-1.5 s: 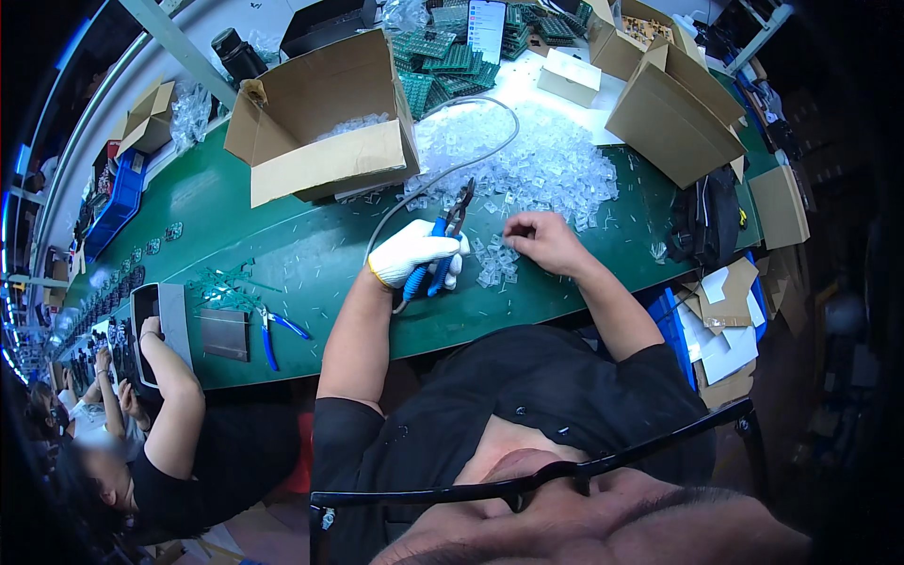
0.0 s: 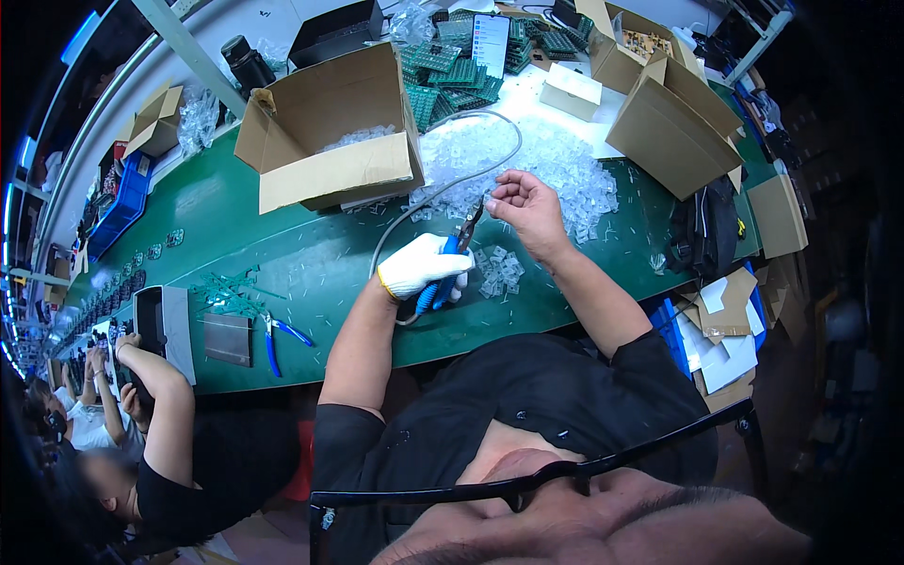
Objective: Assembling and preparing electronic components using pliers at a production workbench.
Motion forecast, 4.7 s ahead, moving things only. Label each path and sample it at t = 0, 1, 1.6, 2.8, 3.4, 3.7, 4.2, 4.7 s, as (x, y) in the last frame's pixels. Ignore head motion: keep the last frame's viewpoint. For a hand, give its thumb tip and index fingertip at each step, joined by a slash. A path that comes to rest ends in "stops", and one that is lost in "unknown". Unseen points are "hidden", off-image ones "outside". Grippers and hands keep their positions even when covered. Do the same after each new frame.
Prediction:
small clear plastic piece: hidden hidden (509, 197) (488, 200) (506, 206) (500, 208) (493, 209) hidden
right hand: (488, 204)/(493, 180) (517, 214)/(512, 198) (513, 208)/(508, 199) (487, 205)/(490, 198) (505, 210)/(506, 201) (500, 214)/(501, 205) (496, 215)/(497, 207) (513, 244)/(515, 233)

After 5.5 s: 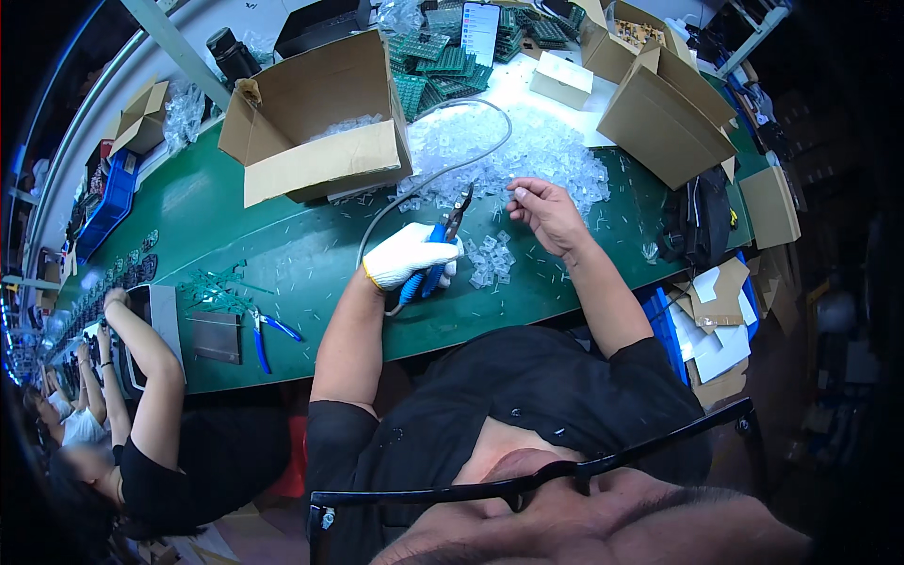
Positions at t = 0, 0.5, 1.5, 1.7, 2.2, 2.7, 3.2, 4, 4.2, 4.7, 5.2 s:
small clear plastic piece: (511, 192) (485, 194) (479, 192) (478, 195) (491, 204) hidden hidden hidden hidden hidden hidden
small clear plastic piece: hidden hidden hidden hidden hidden hidden (508, 183) (479, 186) (478, 187) (476, 194) hidden
right hand: (516, 192)/(507, 188) (493, 195)/(486, 184) (480, 199)/(480, 191) (480, 201)/(480, 197) (491, 212)/(489, 208) (511, 204)/(507, 190) (513, 188)/(508, 180) (485, 180)/(477, 176) (484, 182)/(479, 178) (477, 197)/(478, 191) (492, 239)/(492, 226)

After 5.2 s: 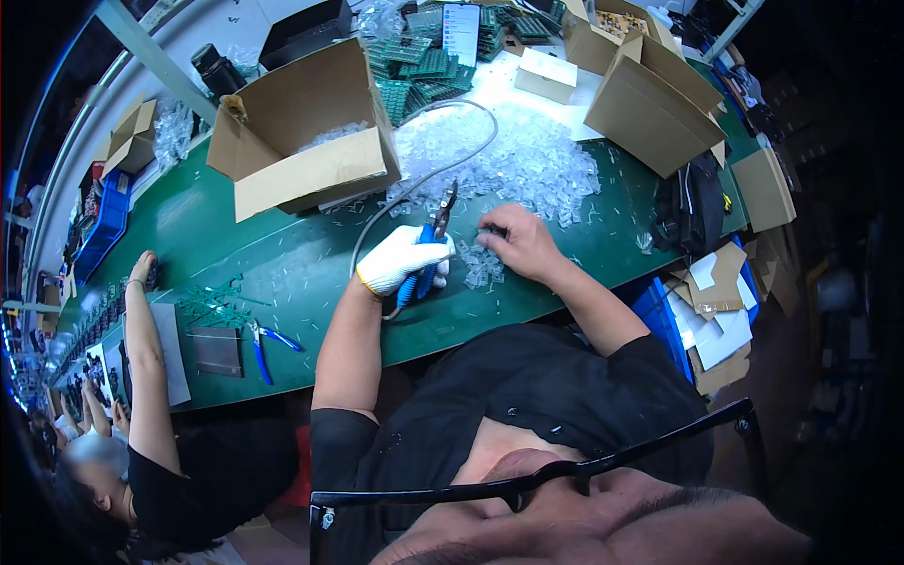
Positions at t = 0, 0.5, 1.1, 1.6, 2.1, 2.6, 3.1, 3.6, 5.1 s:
small clear plastic piece: hidden hidden hidden (526, 207) (486, 191) (472, 191) (491, 207) (501, 218) hidden
right hand: (485, 238)/(485, 226) (522, 204)/(514, 192) (524, 215)/(526, 200) (532, 211)/(528, 204) (490, 189)/(488, 181) (477, 193)/(476, 177) (491, 209)/(490, 196) (503, 222)/(501, 213) (519, 181)/(511, 170)

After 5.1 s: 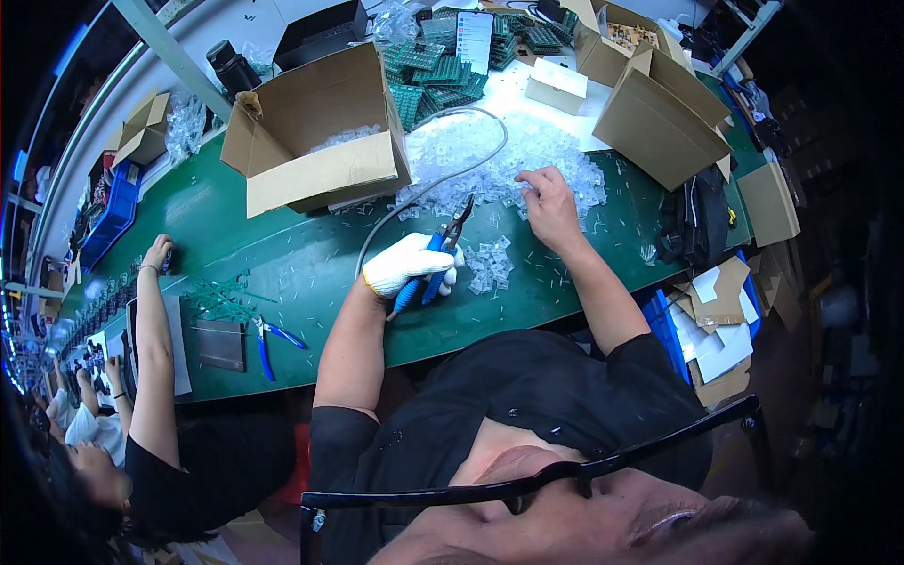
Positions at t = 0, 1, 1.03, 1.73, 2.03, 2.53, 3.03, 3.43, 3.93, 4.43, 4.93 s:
small clear plastic piece: hidden hidden hidden hidden hidden hidden hidden hidden (497, 186) (475, 195) (484, 197)
right hand: (526, 190)/(519, 178) (486, 183)/(481, 183) (486, 184)/(481, 184) (474, 196)/(475, 195) (485, 199)/(484, 197) (499, 244)/(504, 237) (511, 209)/(505, 195) (507, 212)/(499, 198) (500, 181)/(493, 179) (477, 189)/(474, 193) (484, 194)/(482, 198)

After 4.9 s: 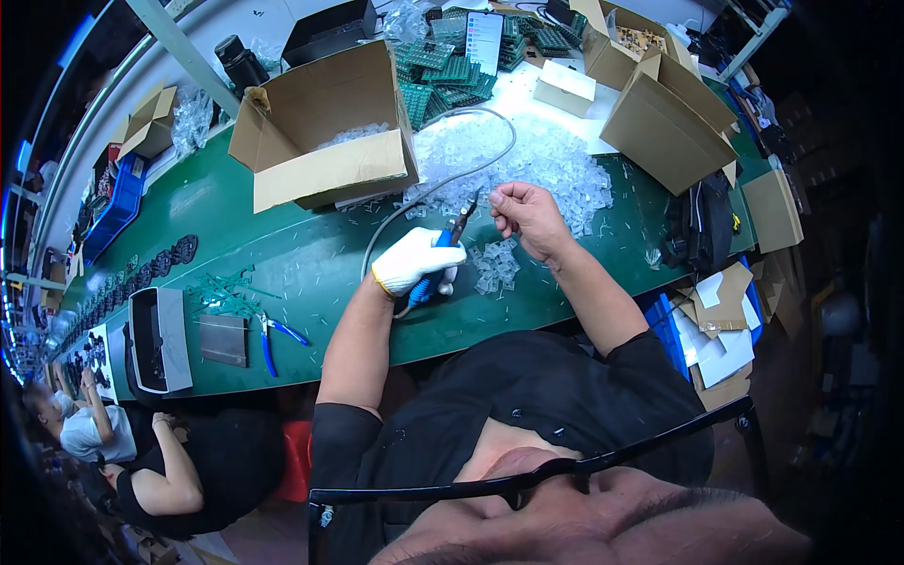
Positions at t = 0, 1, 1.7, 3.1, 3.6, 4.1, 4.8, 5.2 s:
small clear plastic piece: hidden hidden hidden (483, 192) (482, 199) (477, 199) (484, 238) (484, 238)
right hand: (491, 194)/(489, 199) (489, 196)/(490, 200) (503, 214)/(506, 201) (489, 195)/(481, 181) (492, 193)/(490, 186) (485, 196)/(482, 191) (491, 206)/(489, 202) (493, 217)/(495, 208)

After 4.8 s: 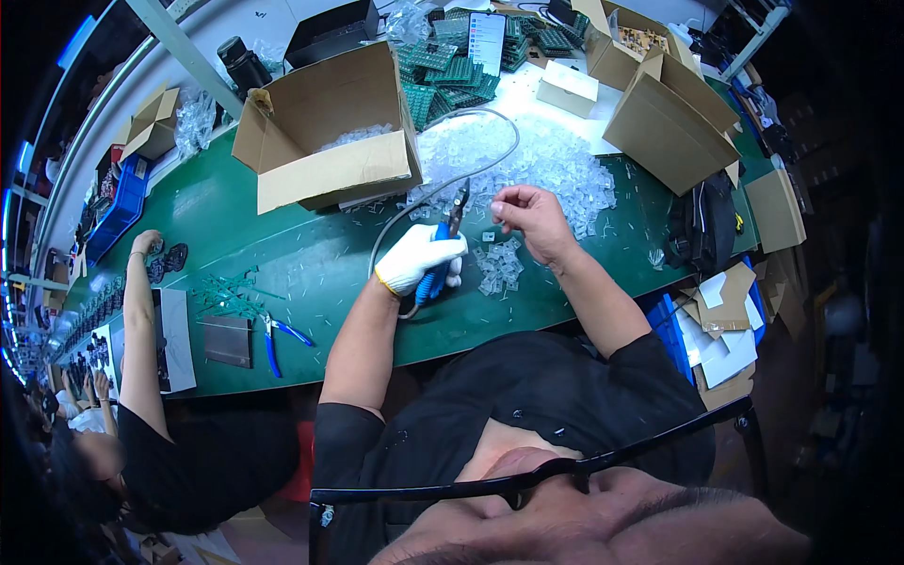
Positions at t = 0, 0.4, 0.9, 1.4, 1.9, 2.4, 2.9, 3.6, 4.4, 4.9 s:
small clear plastic piece: hidden hidden hidden hidden hidden hidden hidden (506, 189) (488, 196) (491, 200)
left hand: (463, 245)/(464, 249) (459, 245)/(462, 248) (459, 247)/(463, 250) (458, 252)/(464, 255) (462, 259)/(468, 259) (468, 263)/(466, 264) (458, 251)/(463, 254) (460, 254)/(466, 256) (460, 259)/(469, 259) (472, 265)/(467, 266)
right hand: (494, 207)/(492, 202) (496, 218)/(498, 209) (486, 206)/(485, 188) (499, 199)/(493, 188) (488, 203)/(486, 185) (497, 208)/(495, 190) (499, 221)/(499, 209) (502, 188)/(496, 182) (492, 198)/(489, 190) (496, 204)/(494, 198)

